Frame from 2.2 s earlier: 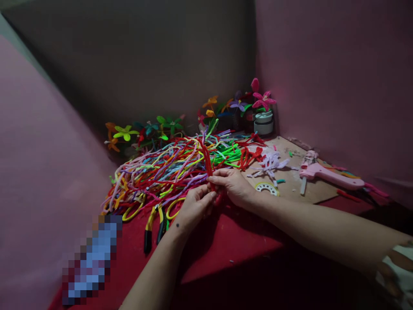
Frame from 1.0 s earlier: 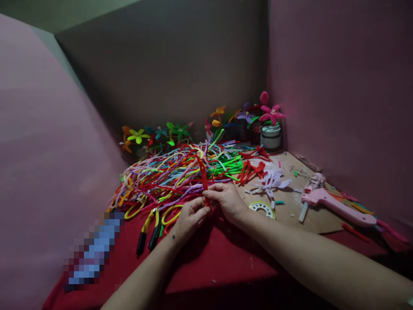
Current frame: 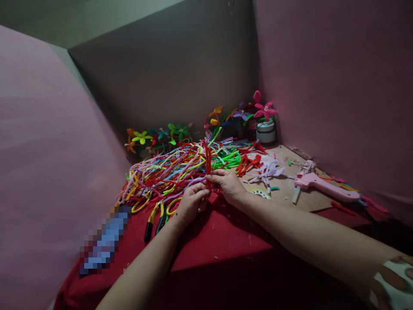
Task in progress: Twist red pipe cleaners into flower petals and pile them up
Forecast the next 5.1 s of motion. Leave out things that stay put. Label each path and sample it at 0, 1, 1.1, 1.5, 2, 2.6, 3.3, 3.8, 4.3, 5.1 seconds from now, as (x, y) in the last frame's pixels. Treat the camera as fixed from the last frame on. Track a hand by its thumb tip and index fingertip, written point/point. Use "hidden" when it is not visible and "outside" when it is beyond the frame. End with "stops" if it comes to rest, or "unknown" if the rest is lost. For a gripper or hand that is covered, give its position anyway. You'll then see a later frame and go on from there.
red pipe cleaner bunch: (208, 172) (207, 174) (207, 174) (206, 175) (205, 175) (200, 171) (204, 181) (203, 181) (203, 178) (205, 181)
left hand: (210, 192)/(206, 195) (211, 190)/(209, 198) (211, 191)/(210, 198) (210, 191)/(212, 193) (212, 196)/(211, 197) (201, 177)/(200, 178) (199, 186)/(203, 188) (206, 186)/(198, 191) (199, 177)/(198, 176) (204, 182)/(202, 185)
right hand: (206, 176)/(208, 179) (205, 179)/(208, 181) (205, 179)/(207, 181) (205, 180)/(207, 182) (204, 181)/(207, 184) (202, 179)/(204, 184) (204, 190)/(208, 193) (209, 188)/(208, 192) (204, 181)/(205, 186) (206, 184)/(208, 187)

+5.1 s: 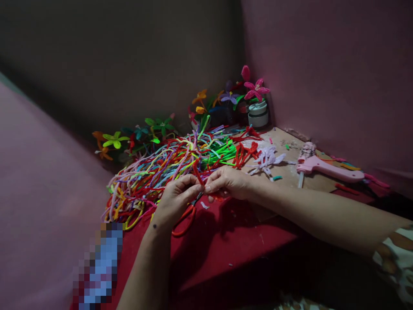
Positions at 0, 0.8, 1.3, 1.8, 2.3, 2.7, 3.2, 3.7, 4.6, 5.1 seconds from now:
red pipe cleaner bunch: (205, 187) (203, 176) (205, 174) (204, 180) (210, 195) (210, 197) (206, 194) (209, 198) (212, 199) (211, 200)
left hand: (203, 188)/(202, 191) (203, 181)/(202, 185) (203, 184)/(207, 182) (201, 183)/(202, 187) (202, 189)/(202, 194) (200, 189)/(201, 193) (203, 188)/(203, 191) (204, 185)/(202, 189) (206, 186)/(204, 194) (206, 185)/(204, 190)
right hand: (207, 191)/(210, 193) (205, 186)/(210, 192) (207, 183)/(211, 188) (205, 187)/(206, 193) (205, 189)/(205, 194) (205, 194)/(207, 196) (205, 195)/(207, 198) (205, 196)/(206, 202) (206, 199)/(210, 204) (206, 197)/(212, 205)

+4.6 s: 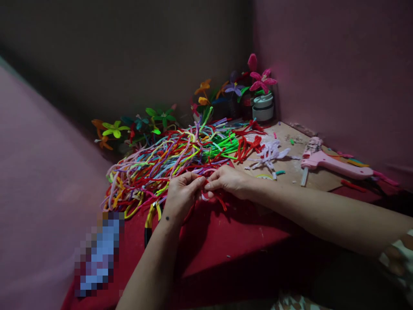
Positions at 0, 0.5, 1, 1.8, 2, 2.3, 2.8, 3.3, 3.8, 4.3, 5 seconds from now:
red pipe cleaner bunch: (212, 191) (211, 192) (215, 175) (212, 166) (213, 165) (212, 165) (213, 167) (215, 168) (213, 170) (209, 175) (205, 176)
left hand: (206, 178)/(204, 186) (206, 177)/(204, 182) (206, 179)/(205, 169) (215, 189)/(228, 178) (213, 188)/(224, 176) (213, 194)/(225, 178) (211, 177)/(209, 181) (215, 178)/(215, 181) (213, 185)/(218, 185) (204, 183)/(209, 178) (204, 185)/(205, 186)
right hand: (206, 191)/(209, 196) (206, 189)/(211, 197) (210, 166)/(211, 169) (209, 161)/(202, 162) (208, 167)/(206, 167) (209, 173)/(212, 170) (209, 164)/(211, 166) (211, 163)/(214, 163) (209, 172)/(211, 171) (209, 178)/(209, 180) (211, 181)/(207, 185)

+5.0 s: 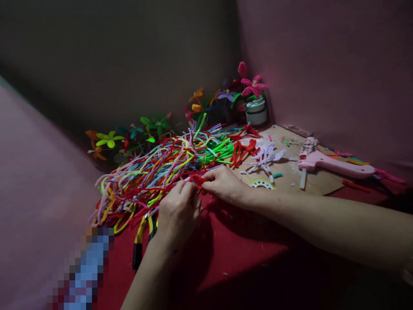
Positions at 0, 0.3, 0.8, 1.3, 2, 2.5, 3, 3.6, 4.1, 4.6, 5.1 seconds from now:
red pipe cleaner bunch: (199, 183) (199, 183) (198, 179) (196, 180) (201, 183) (204, 183) (206, 185) (207, 185) (207, 186) (205, 184) (204, 184)
left hand: (197, 193)/(199, 194) (198, 196)/(201, 198) (196, 188)/(193, 186) (198, 185)/(193, 194) (209, 194)/(201, 178) (210, 198)/(205, 181) (202, 187)/(202, 193) (202, 192)/(204, 194) (201, 189)/(202, 189) (202, 188)/(203, 191) (205, 191)/(202, 190)
right hand: (205, 187)/(201, 193) (203, 190)/(198, 194) (203, 183)/(203, 185) (202, 187)/(200, 188) (200, 182)/(204, 186) (203, 181)/(206, 183) (199, 173)/(205, 182) (198, 174)/(204, 179) (198, 178)/(202, 178) stops

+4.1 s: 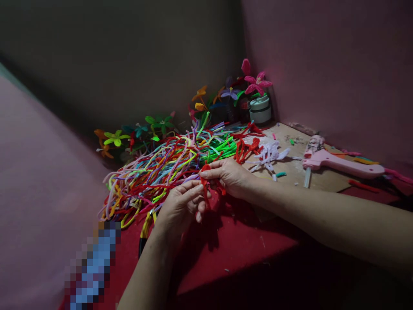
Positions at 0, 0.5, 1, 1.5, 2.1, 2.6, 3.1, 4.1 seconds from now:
red pipe cleaner bunch: (209, 184) (208, 182) (206, 182) (205, 180) (193, 178) (195, 175) stops
left hand: (203, 187)/(204, 186) (204, 186)/(205, 189) (207, 189)/(204, 188) (202, 185)/(202, 185) (191, 183)/(189, 183) (198, 184)/(196, 188) stops
right hand: (200, 176)/(204, 176) (199, 177)/(202, 177) (200, 180)/(202, 177) (200, 177)/(203, 179) (200, 186)/(197, 183) (196, 178)/(204, 181) (198, 177)/(206, 181) (200, 173)/(205, 176)

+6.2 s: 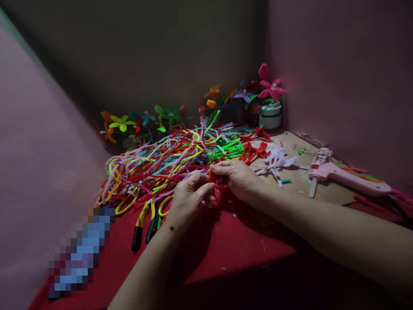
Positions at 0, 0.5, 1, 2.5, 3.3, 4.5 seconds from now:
red pipe cleaner bunch: (214, 181) (212, 181) (211, 183) (205, 187) (205, 183) (205, 184)
left hand: (217, 185)/(214, 184) (214, 186)/(211, 188) (212, 185)/(208, 191) (209, 193)/(208, 189) (209, 186)/(206, 198) (209, 186)/(208, 193)
right hand: (209, 168)/(216, 174) (212, 161)/(210, 168) (208, 170)/(211, 173) (203, 171)/(209, 179) (204, 176)/(200, 172) (204, 178)/(205, 183)

